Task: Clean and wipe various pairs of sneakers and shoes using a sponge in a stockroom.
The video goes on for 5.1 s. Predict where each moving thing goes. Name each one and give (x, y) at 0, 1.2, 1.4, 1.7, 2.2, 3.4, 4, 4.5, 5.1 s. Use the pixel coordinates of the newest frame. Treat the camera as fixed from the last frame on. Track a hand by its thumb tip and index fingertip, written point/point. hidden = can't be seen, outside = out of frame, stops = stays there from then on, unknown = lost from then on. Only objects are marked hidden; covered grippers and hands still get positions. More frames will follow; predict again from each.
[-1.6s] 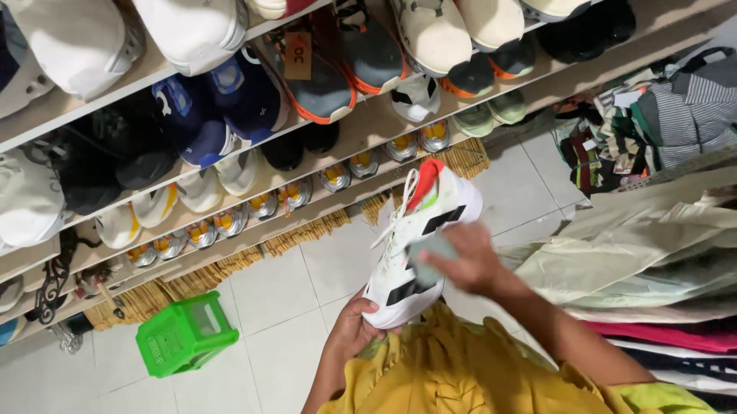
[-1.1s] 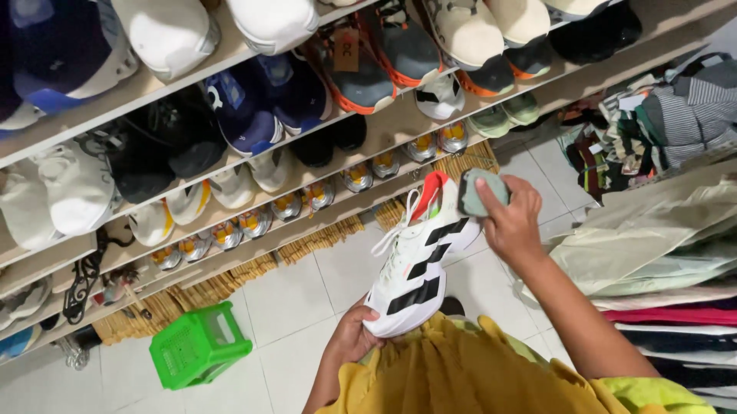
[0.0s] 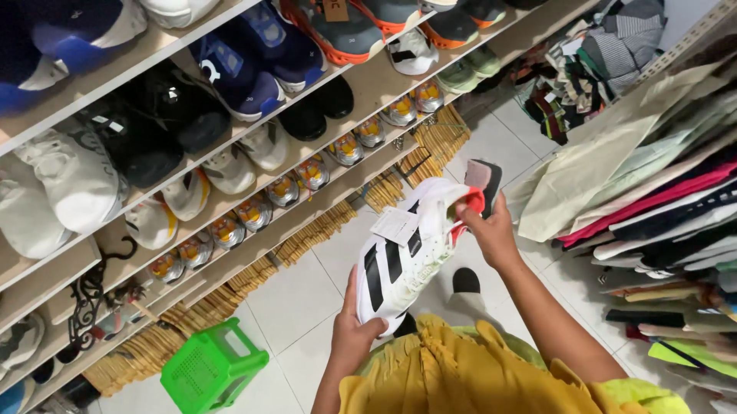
grey-green sponge: (483, 184) (502, 228) (515, 209) (528, 179) (453, 261) (473, 174) (521, 185) (458, 267) (529, 173)
white sneaker with black stripes: (409, 253) (479, 245) (472, 251) (477, 252) (433, 235) (456, 252) (456, 260) (471, 229) (486, 242)
left hand: (382, 325)/(358, 265) (477, 308)/(443, 249) (472, 304)/(438, 255) (470, 301)/(436, 255) (412, 269)/(428, 263) (440, 302)/(421, 260) (426, 295)/(445, 273) (470, 281)/(425, 244) (484, 294)/(445, 255)
right hand: (467, 205)/(477, 185) (501, 248)/(504, 210) (515, 234)/(516, 200) (529, 203)/(526, 169) (463, 276)/(445, 257) (492, 192)/(474, 162) (532, 199)/(541, 164) (476, 285)/(457, 256) (527, 198)/(517, 168)

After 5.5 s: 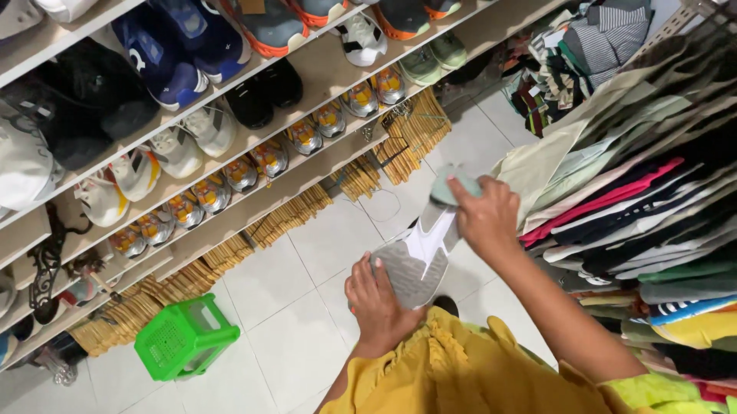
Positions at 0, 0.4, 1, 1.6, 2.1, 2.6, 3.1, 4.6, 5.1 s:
grey-green sponge: (454, 187) (420, 280) (435, 265) (445, 275) (430, 177) (427, 177) (418, 127) (457, 174) (424, 179)
white sneaker with black stripes: (421, 251) (414, 236) (434, 211) (395, 202) (345, 118) (343, 118) (334, 102) (321, 63) (321, 63)
white sneaker with black stripes: (362, 39) (362, 39) (362, 39) (362, 39) (362, 39) (362, 39) (362, 39) (399, 88) (435, 107)
left hand: (423, 294)/(378, 258) (420, 280)/(370, 254) (422, 253)/(378, 237) (368, 233)/(391, 210) (325, 139)/(343, 127) (316, 113)/(332, 104) (322, 104)/(330, 106) (391, 114)/(404, 110) (417, 128)/(425, 120)
right hand: (458, 212)/(444, 184) (439, 289)/(414, 267) (456, 285)/(427, 258) (464, 285)/(432, 256) (440, 194)/(430, 162) (430, 190)/(433, 167) (414, 141)/(415, 139) (450, 180)/(447, 179) (435, 190)/(428, 152)

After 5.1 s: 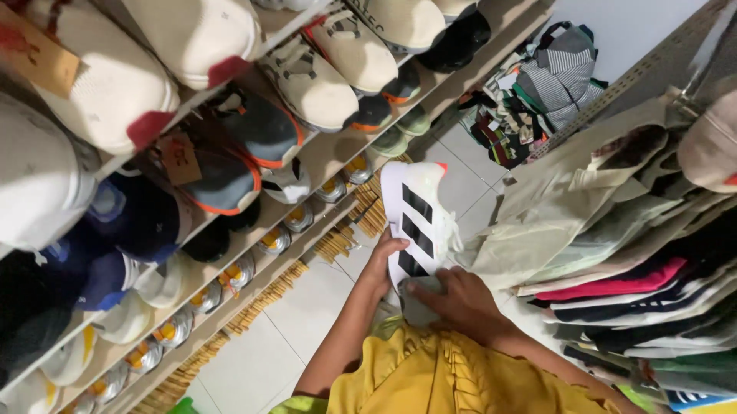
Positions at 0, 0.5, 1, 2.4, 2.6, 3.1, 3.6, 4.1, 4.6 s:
grey-green sponge: (420, 300) (458, 235) (380, 308) (360, 279) (340, 330) (372, 344) (375, 399) (346, 331) (371, 390)
white sneaker with black stripes: (419, 230) (431, 301) (407, 331) (339, 387) (336, 380) (333, 330) (323, 325) (333, 334) (320, 321)
left hand: (402, 242)/(407, 220) (424, 316)/(412, 283) (400, 346)/(380, 304) (318, 377)/(366, 343) (318, 376)/(352, 353) (317, 338)/(335, 319) (316, 334)/(333, 313) (327, 336)/(327, 305) (307, 330)/(324, 309)
right hand: (435, 309)/(420, 271) (461, 260)/(444, 235) (395, 326)/(368, 309) (366, 287)/(351, 263) (360, 337)/(335, 316) (393, 364)/(382, 351) (399, 402)/(352, 372) (362, 360)/(336, 327) (387, 400)/(357, 382)

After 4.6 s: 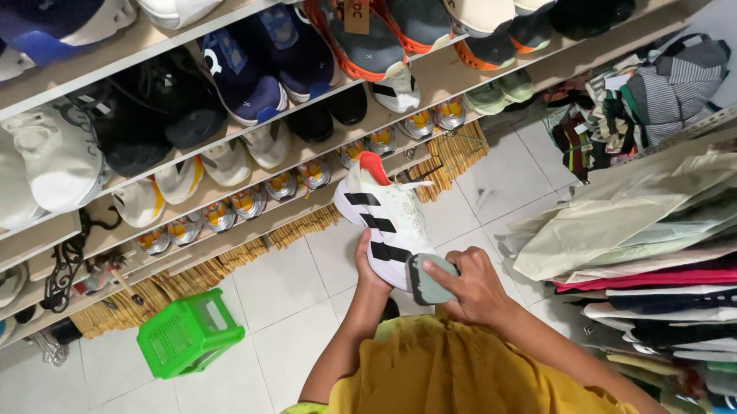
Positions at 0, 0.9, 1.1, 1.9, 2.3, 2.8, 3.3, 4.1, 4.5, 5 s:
grey-green sponge: (432, 278) (495, 219) (434, 231) (446, 231) (451, 231) (445, 253) (450, 259) (479, 300) (495, 263) (522, 204)
white sneaker with black stripes: (385, 222) (410, 238) (434, 252) (431, 254) (420, 251) (417, 245) (441, 237) (466, 236) (486, 228) (479, 190)
left hand: (365, 230)/(385, 218) (391, 239)/(405, 222) (417, 251)/(412, 223) (410, 265)/(421, 235) (403, 255)/(396, 231) (401, 252)/(400, 236) (412, 240)/(436, 237) (436, 231)/(456, 230) (457, 228)/(469, 220) (466, 190)/(461, 182)
right hand: (438, 295)/(426, 262) (501, 241)/(512, 204) (442, 250)/(422, 228) (452, 206)/(442, 205) (445, 250)/(438, 225) (448, 275)/(450, 228) (465, 259)/(450, 237) (483, 286)/(474, 268) (499, 265)/(489, 257) (529, 211)/(524, 194)

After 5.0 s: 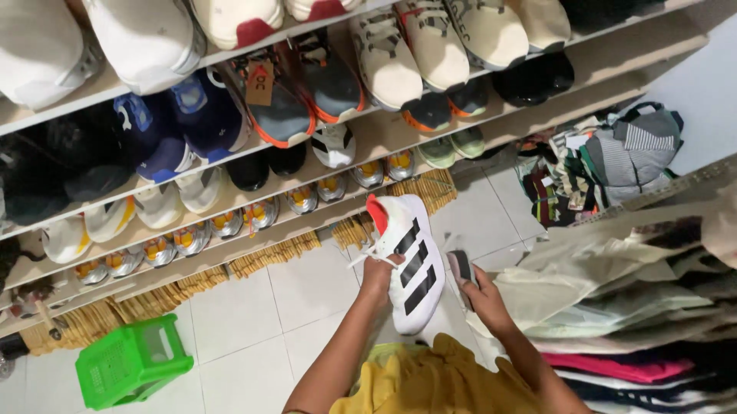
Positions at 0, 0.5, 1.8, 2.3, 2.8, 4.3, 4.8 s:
grey-green sponge: (461, 274) (459, 249) (459, 189) (467, 230) (478, 233) (431, 197) (430, 202)
white sneaker with black stripes: (409, 262) (384, 171) hidden hidden (359, 140) stops
grey sneaker with orange sole: (426, 114) (426, 114) hidden hidden (405, 162) (340, 276) (338, 286)
left hand: (401, 257)/(401, 246) (388, 145)/(373, 129) (411, 164)/(413, 166) (388, 156)/(397, 153) (380, 200)/(389, 199) (302, 344)/(314, 306) (281, 319)/(319, 287)
right hand: (465, 282)/(464, 262) (462, 253)/(460, 246) (464, 193)/(460, 191) (473, 232)/(468, 229) (485, 236)/(479, 227) (414, 214)/(429, 188) (416, 230)/(419, 212)

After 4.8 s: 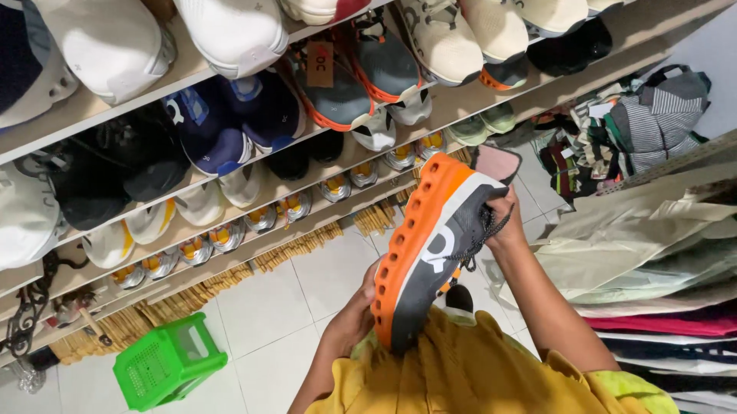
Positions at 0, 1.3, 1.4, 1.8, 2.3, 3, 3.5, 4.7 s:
grey-green sponge: (496, 164) (476, 187) (462, 203) (454, 178) (486, 191) (381, 301) (421, 219) (394, 266)
grey sneaker with orange sole: (428, 247) (431, 252) (426, 258) (434, 262) (403, 247) (390, 230) (398, 256) (405, 234)
left hand: (368, 287)/(390, 257) (402, 302)/(394, 253) (400, 299)/(395, 254) (401, 301)/(399, 259) (372, 279)/(376, 246) (350, 256)/(375, 248) (368, 286)/(377, 255) (408, 297)/(363, 247)
right hand: (484, 194)/(484, 176) (477, 216)/(462, 187) (473, 222)/(454, 194) (469, 193)/(455, 168) (492, 204)/(485, 188) (398, 304)/(366, 295) (433, 236)/(415, 211) (415, 278)/(395, 253)

